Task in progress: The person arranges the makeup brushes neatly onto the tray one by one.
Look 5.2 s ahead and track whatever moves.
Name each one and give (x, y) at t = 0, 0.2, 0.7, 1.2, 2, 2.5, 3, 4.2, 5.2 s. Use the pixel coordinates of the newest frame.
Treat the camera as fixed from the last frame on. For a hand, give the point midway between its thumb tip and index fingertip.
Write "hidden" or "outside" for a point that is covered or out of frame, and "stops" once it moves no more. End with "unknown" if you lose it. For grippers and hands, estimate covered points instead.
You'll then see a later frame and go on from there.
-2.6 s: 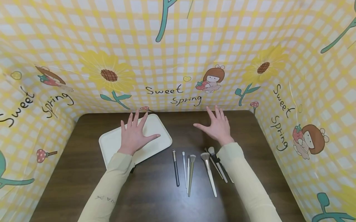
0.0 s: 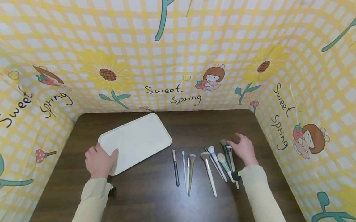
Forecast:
white rectangular tray: (135, 143) (135, 143) (135, 143) (137, 142) (150, 134) (162, 131) (172, 130) (174, 128) (175, 128)
left hand: (103, 147) (98, 155) (97, 158) (99, 156) (112, 142) (125, 134) (136, 132) (141, 130) (146, 139)
right hand: (226, 137) (227, 141) (228, 150) (228, 160) (228, 163) stops

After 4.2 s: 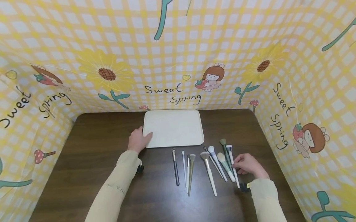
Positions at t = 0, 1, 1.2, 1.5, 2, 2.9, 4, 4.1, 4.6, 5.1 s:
white flat-top brush with dark bristles: (234, 166) (234, 163) (234, 161) (236, 159) (236, 150) (227, 137) (207, 127) (206, 127) (202, 125) (198, 125)
left hand: (141, 130) (145, 138) (145, 138) (144, 139) (144, 138) (146, 137) stops
right hand: (227, 164) (228, 163) (228, 162) (229, 159) (230, 152) (221, 139) (202, 131) (201, 130) (197, 127) (194, 127)

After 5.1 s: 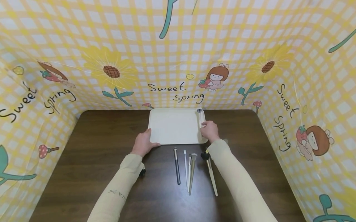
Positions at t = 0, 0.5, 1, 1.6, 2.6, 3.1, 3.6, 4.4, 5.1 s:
right hand: (196, 126) (196, 129) (195, 130) (199, 123) (212, 123) (219, 128) (221, 136) (224, 152) (225, 161)

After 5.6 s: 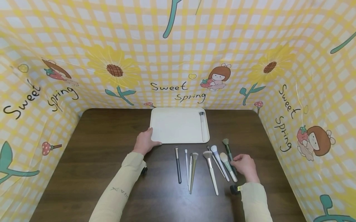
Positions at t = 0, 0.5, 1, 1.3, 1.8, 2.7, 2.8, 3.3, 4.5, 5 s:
dark green makeup brush: (230, 156) (233, 154) (233, 150) (233, 147) (231, 143) (222, 138) (222, 138) (218, 136) (204, 125) (201, 124)
right hand: (226, 161) (227, 159) (227, 155) (228, 152) (225, 147) (216, 143) (215, 143) (212, 141) (199, 133) (196, 127)

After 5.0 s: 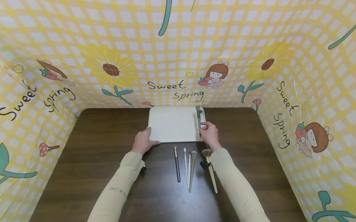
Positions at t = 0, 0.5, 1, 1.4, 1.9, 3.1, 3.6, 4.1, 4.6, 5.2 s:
right hand: (194, 126) (191, 124) (190, 126) (190, 128) (191, 130) (192, 128) (196, 123) (201, 121) (209, 126) (218, 132)

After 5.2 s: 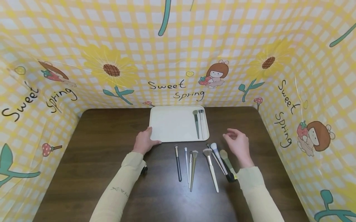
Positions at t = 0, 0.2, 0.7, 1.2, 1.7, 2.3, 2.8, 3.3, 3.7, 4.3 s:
mint and white brush with cream bristles: (228, 163) (228, 163) (228, 163) (228, 163) (228, 163) (229, 162) (229, 162) (229, 158) (229, 156) (228, 153)
right hand: (219, 131) (222, 135) (224, 147) (226, 161) (226, 168) (226, 167) (225, 168) (225, 164) (226, 161) (224, 159)

